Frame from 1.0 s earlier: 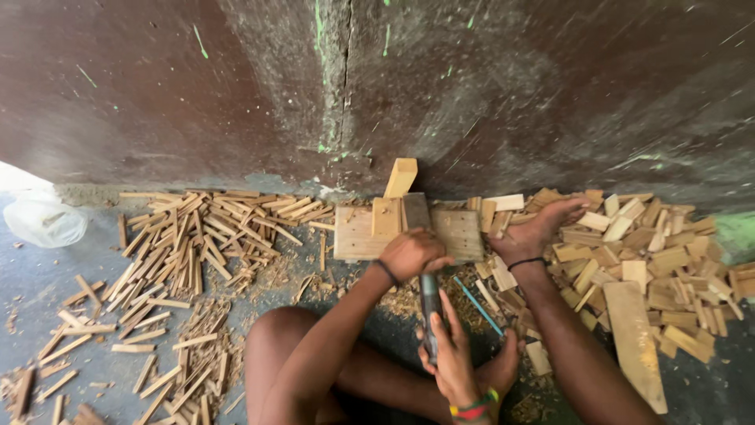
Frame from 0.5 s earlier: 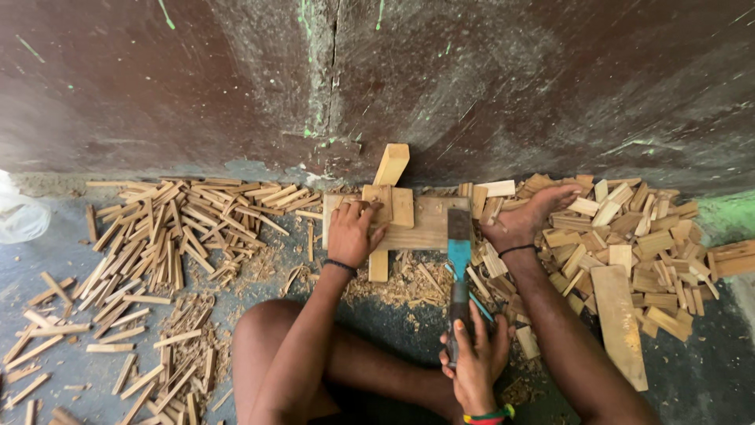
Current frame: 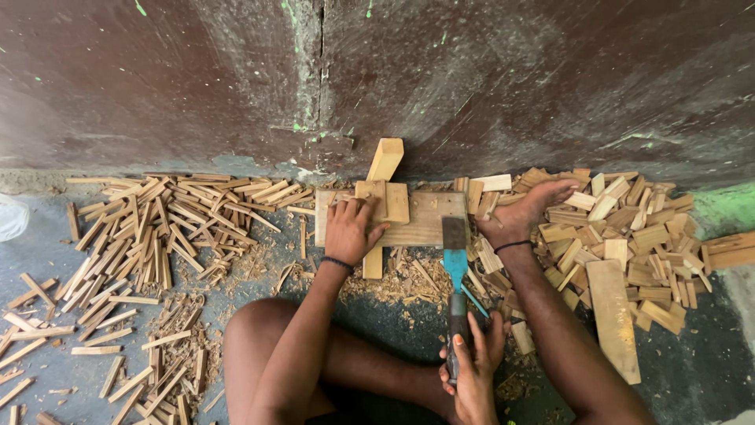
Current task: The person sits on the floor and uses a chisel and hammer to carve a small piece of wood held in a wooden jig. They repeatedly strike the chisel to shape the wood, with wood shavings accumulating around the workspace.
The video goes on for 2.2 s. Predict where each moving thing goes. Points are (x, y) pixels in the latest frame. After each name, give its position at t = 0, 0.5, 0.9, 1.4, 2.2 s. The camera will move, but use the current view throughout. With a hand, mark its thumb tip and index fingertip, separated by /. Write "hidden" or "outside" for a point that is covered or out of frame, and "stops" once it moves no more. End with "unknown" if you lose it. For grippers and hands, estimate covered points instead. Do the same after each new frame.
wide chisel with teal neck and dark handle: (457, 290) (430, 282) (408, 270) (404, 261) (405, 262)
left hand: (387, 225)/(375, 198) (453, 273)/(439, 245) (440, 254)/(426, 251) (434, 237)/(419, 237) (421, 232)/(410, 228)
right hand: (456, 335)/(469, 314) (435, 331)/(444, 305) (418, 316)/(424, 290) (407, 304)/(418, 277) (416, 295)/(416, 270)

